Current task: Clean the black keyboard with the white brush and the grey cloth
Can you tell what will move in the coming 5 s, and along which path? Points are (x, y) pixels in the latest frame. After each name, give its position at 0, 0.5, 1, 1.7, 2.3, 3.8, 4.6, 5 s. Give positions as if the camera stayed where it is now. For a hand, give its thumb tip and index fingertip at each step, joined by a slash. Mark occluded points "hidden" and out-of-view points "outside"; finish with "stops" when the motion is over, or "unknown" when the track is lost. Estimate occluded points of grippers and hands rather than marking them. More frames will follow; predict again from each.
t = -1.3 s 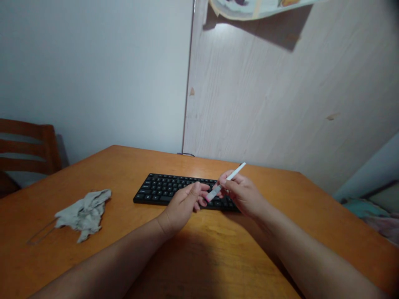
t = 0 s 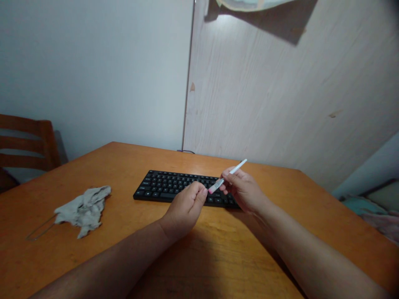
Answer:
white brush: (228, 176) (225, 179) (239, 168) (235, 173) (236, 174) (234, 177) (231, 177) (229, 180)
left hand: (207, 191)/(207, 198) (211, 199)/(209, 208) (212, 202)/(206, 214) (207, 201)/(198, 210) (196, 191)/(194, 184) (206, 203)/(194, 182) stops
right hand: (224, 173)/(224, 178) (217, 183)/(215, 184) (233, 165)/(234, 170) (228, 177)/(228, 179) (229, 177)/(229, 180) (228, 178)/(227, 182) (224, 181)/(224, 184) (224, 185)/(225, 190)

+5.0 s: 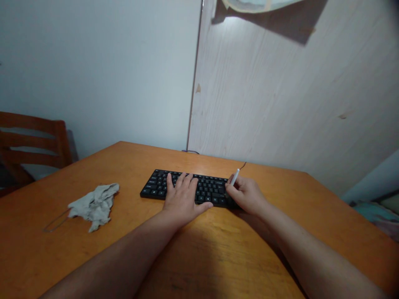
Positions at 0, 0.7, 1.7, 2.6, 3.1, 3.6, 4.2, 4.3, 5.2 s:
white brush: (233, 180) hidden (234, 185) (234, 185) (231, 183) (227, 187) (240, 182) (241, 181) (221, 180)
left hand: (210, 203)/(198, 181) (211, 203)/(198, 182) (214, 206)/(201, 184) (215, 207)/(201, 185) (213, 206)/(201, 184) (213, 206)/(201, 184) (214, 206)/(201, 184) (214, 205)/(201, 183) (156, 162)/(163, 167)

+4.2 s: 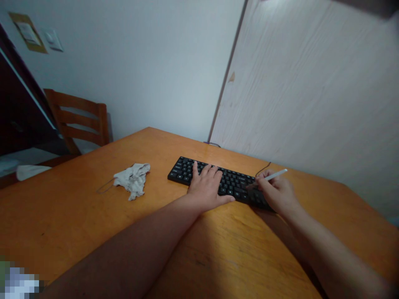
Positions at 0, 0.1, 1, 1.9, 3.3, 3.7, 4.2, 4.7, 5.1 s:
white brush: (267, 179) (269, 178) (248, 174) (218, 166) (240, 159) (236, 160) (226, 167) (239, 161) (224, 163)
black keyboard: (224, 181) (224, 181) (223, 180) (223, 181) (245, 189) stops
left hand: (236, 198)/(223, 175) (237, 197)/(224, 175) (184, 148)/(188, 154) (177, 144)/(186, 153) (198, 152)/(204, 154) (191, 149)/(200, 154) (189, 148)/(201, 157) stops
right hand: (257, 178)/(258, 183) (258, 176)/(259, 182) (239, 170)/(242, 175) (211, 165)/(214, 169) (233, 160)/(234, 164) (230, 159)/(231, 163) (221, 165)/(222, 170) (232, 162)/(232, 168) (217, 162)/(217, 168)

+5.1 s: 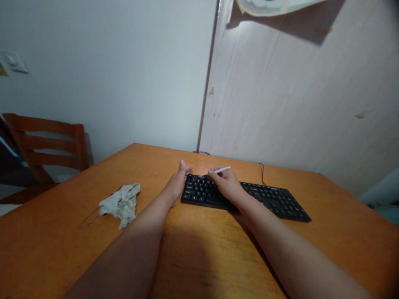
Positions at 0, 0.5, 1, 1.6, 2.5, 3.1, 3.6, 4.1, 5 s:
white brush: (216, 172) (226, 170) (236, 168) (226, 170) (227, 172) (225, 176) (227, 175) (224, 170) (222, 176)
right hand: (209, 172)/(210, 178) (221, 170)/(223, 178) (232, 170)/(233, 175) (221, 171)/(222, 176) (222, 175)/(224, 180) (221, 180)/(223, 185) (222, 178)/(224, 182) (218, 170)/(219, 173) (218, 178)/(220, 182)

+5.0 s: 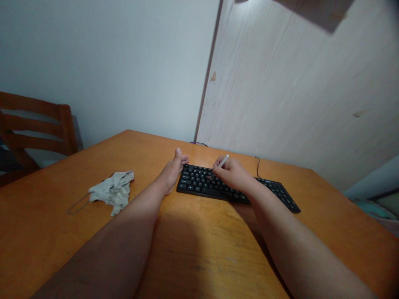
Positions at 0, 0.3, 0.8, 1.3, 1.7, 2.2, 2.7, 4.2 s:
white brush: (219, 167) (220, 164) (219, 166) (228, 162) (212, 169) (220, 162) (204, 167) (203, 169)
right hand: (215, 169)/(216, 173) (214, 164)/(216, 168) (214, 168)/(216, 170) (222, 164)/(224, 168) (207, 170)/(209, 173) (214, 164)/(215, 167) (199, 169)/(195, 167) (198, 168)/(194, 178)

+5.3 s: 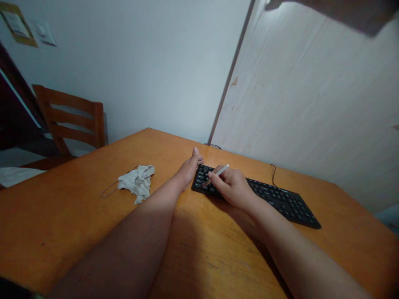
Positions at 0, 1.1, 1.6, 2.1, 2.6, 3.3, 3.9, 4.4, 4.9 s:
white brush: (216, 175) (234, 174) (239, 175) (262, 182) (286, 193) (314, 202) (329, 204) (345, 204) (327, 197)
right hand: (210, 174)/(210, 186) (230, 171)/(234, 180) (235, 172)/(238, 178) (258, 180)/(259, 188) (284, 189)/(285, 198) (312, 197)/(312, 206) (330, 200)/(330, 209) (339, 199)/(338, 207) (326, 194)/(322, 200)

